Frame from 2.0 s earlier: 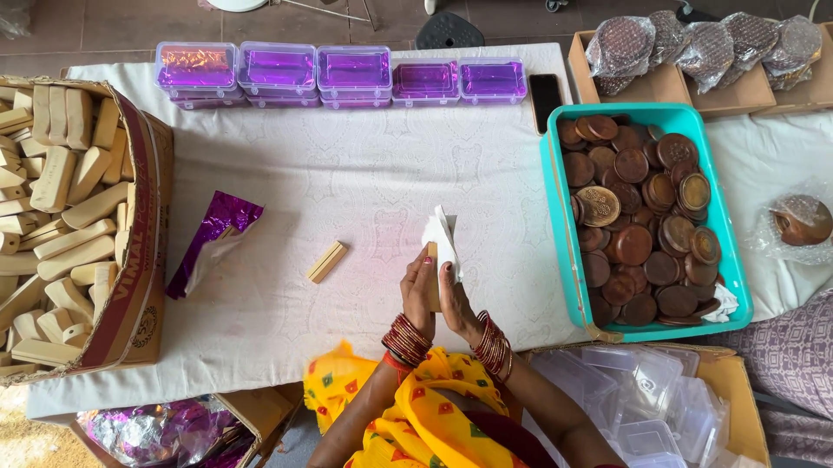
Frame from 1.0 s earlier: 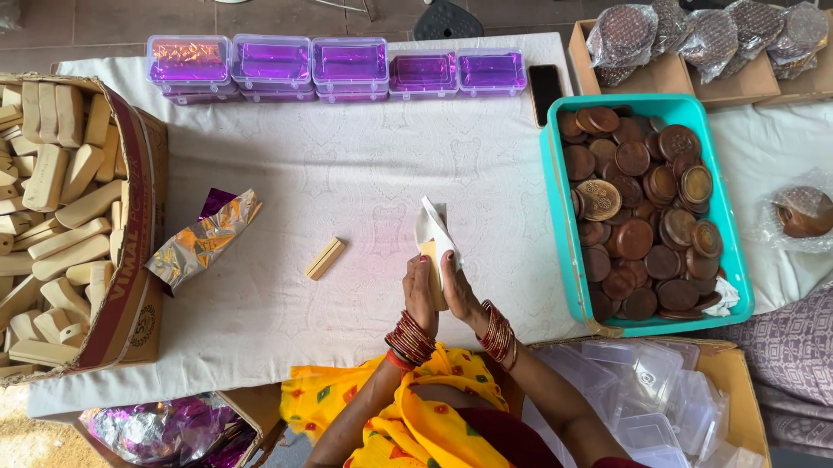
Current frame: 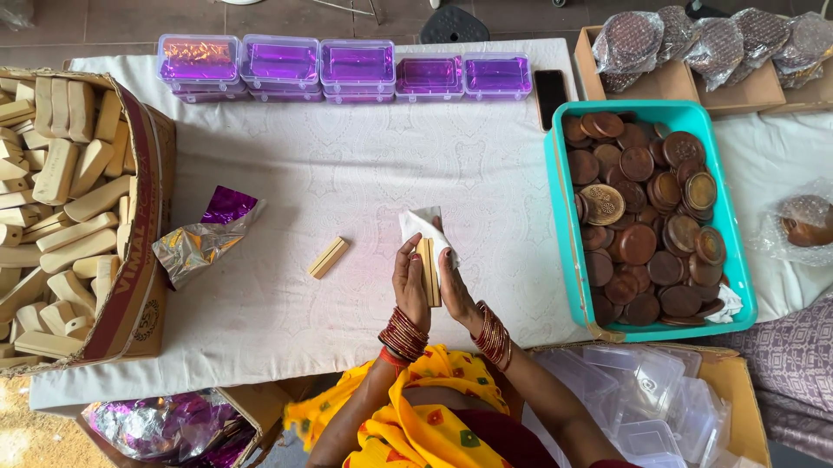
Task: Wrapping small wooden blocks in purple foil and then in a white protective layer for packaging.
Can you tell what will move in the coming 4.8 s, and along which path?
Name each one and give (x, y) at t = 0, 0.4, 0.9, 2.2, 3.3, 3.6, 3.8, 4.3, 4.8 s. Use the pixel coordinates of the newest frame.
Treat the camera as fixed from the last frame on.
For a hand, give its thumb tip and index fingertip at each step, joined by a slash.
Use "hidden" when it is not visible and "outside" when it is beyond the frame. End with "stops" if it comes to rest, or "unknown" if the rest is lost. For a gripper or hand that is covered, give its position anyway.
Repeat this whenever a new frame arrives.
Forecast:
small grooved wooden block: (429, 272) (435, 274) (431, 273) (408, 258) (413, 262) (416, 275) (413, 261) (410, 259) (403, 255)
white cloth: (428, 234) (436, 239) (430, 239) (412, 284) (416, 268) (420, 264) (416, 270) (421, 289) (421, 294)
left hand: (411, 256)/(414, 237) (418, 257)/(423, 239) (414, 257)/(417, 242) (400, 255)/(403, 240) (402, 251)/(406, 233) (403, 252)/(409, 236) (404, 255)/(405, 237) (409, 254)/(404, 236) (398, 251)/(396, 234)
right hand: (444, 260)/(436, 237) (448, 263)/(445, 231) (443, 268)/(440, 235) (429, 306)/(424, 262) (426, 292)/(425, 251) (427, 286)/(426, 251) (428, 298)/(426, 261) (433, 310)/(422, 316) (431, 309)/(420, 307)

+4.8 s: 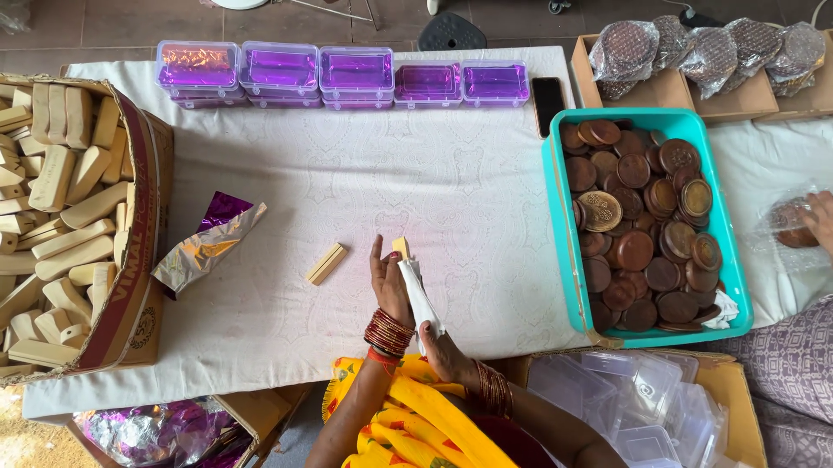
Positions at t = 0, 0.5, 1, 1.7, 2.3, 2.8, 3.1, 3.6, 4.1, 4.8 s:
small grooved wooden block: (404, 261) (410, 260) (406, 261) (428, 287) (424, 281) (423, 278) (423, 272) (418, 271) (415, 266) (434, 282)
white cloth: (420, 300) (415, 297) (409, 295) (439, 248) (433, 254) (434, 258) (439, 267) (440, 274) (433, 266) (451, 244)
left hand: (398, 257)/(397, 241) (403, 261)/(409, 243) (396, 262)/(405, 246) (414, 268)/(424, 253) (414, 261)/(422, 249) (420, 261)/(425, 251) (422, 263)/(420, 249) (410, 262)/(413, 249) (413, 262)/(406, 239) (428, 265)/(430, 244)
right hand: (430, 316)/(420, 314) (425, 314)/(430, 264) (418, 328)/(417, 273) (432, 283)/(440, 240) (428, 290)/(441, 243) (430, 288)/(439, 249) (437, 297)/(424, 292) (447, 298)/(431, 283) (443, 296)/(430, 291) (452, 273)/(447, 253)

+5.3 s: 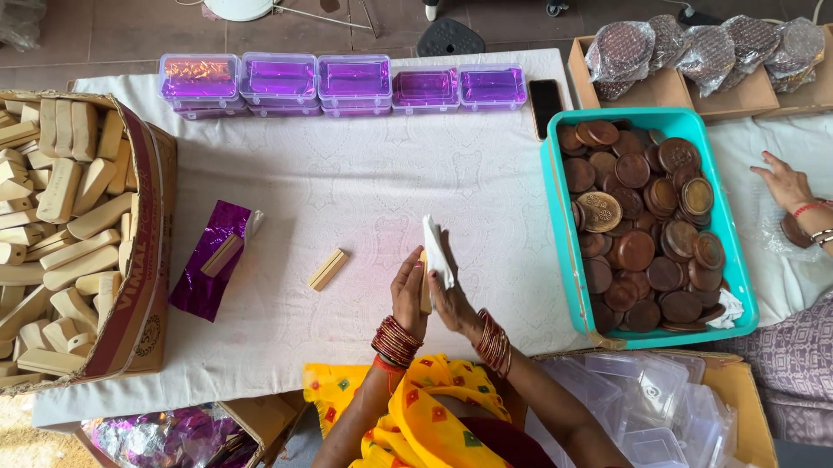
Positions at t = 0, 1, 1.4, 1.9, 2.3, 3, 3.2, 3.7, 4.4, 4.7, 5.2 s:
small grooved wooden block: (426, 283) (424, 281) (431, 286) (435, 289) (429, 296) (423, 288) (401, 272) (403, 273) (433, 294) (408, 272) (412, 270)
white cloth: (437, 251) (432, 247) (437, 236) (436, 249) (420, 258) (418, 258) (408, 303) (414, 305) (427, 258) (419, 305) (423, 307)
left hand: (416, 266)/(421, 248) (416, 265)/(422, 251) (422, 270)/(425, 254) (424, 274)/(424, 254) (404, 271)/(414, 254) (398, 273)/(406, 253) (380, 266)/(395, 250) (382, 267)/(397, 250) (406, 274)/(423, 258) (384, 268)/(402, 251) (410, 273)/(404, 247)
right hand: (434, 275)/(446, 235) (438, 269)/(441, 236) (442, 258)/(446, 226) (443, 264)/(441, 233) (428, 280)/(425, 244) (427, 271)/(423, 241) (410, 312)/(411, 272) (414, 309)/(409, 277) (442, 266)/(436, 239) (430, 307)/(423, 273) (437, 305)/(430, 276)

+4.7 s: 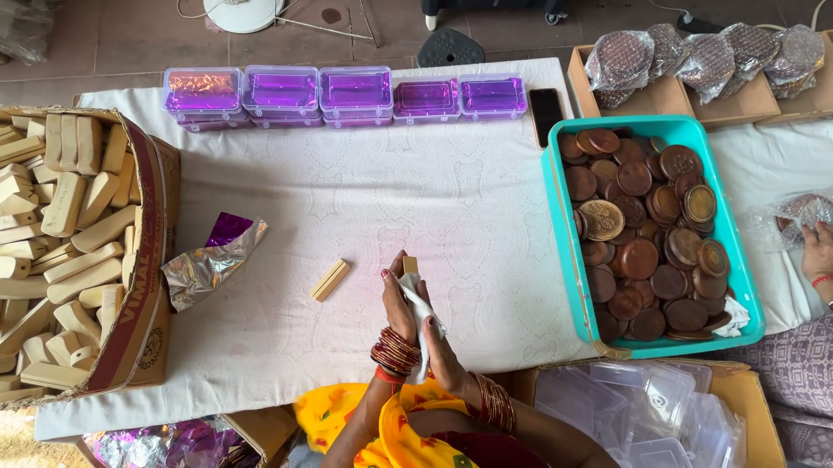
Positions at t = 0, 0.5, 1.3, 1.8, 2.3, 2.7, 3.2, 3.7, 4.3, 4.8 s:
small grooved wooden block: (411, 278) (415, 277) (442, 291) (443, 293) (440, 292) (416, 271) (395, 269) (370, 280) (375, 294) (375, 294)
small grooved wooden block: (329, 279) (329, 279) (329, 279) (329, 279) (329, 279) (329, 279) (329, 279) (329, 279) (338, 278) (424, 283)
white cloth: (422, 311) (426, 313) (450, 240) (454, 241) (453, 247) (439, 290) (425, 304) (467, 300) (462, 301) (458, 259)
left hand: (388, 274)/(405, 257) (413, 279)/(407, 253) (430, 278)/(431, 254) (435, 278)/(435, 256) (438, 278)/(434, 255) (427, 267)/(414, 245) (390, 256)/(396, 249) (378, 278)/(362, 261) (338, 285)/(329, 280) (414, 270)/(410, 259)
right hand: (433, 313)/(426, 279) (440, 311)/(433, 282) (461, 262)/(460, 231) (463, 268)/(458, 247) (458, 276)/(454, 257) (441, 323)/(436, 300) (431, 322)/(427, 302) (497, 286)/(467, 278) (492, 285)/(462, 279) (466, 275)/(455, 262)

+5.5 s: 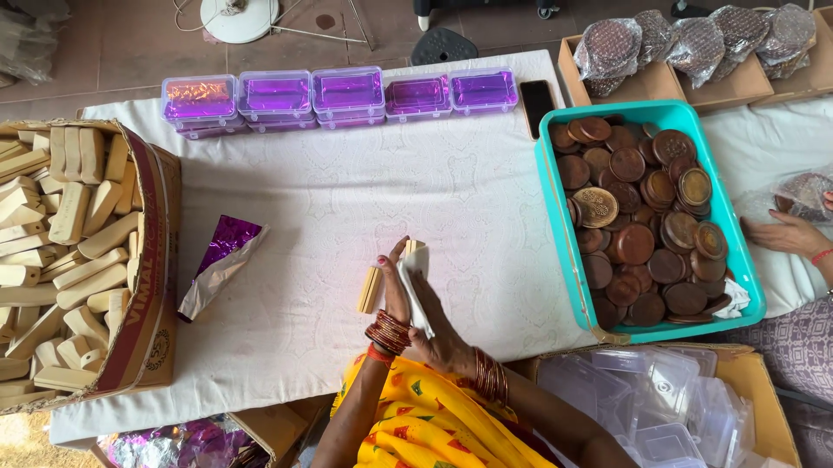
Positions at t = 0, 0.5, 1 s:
right hand: (420, 319)/(426, 267) (414, 325)/(408, 278) (414, 326)/(416, 291)

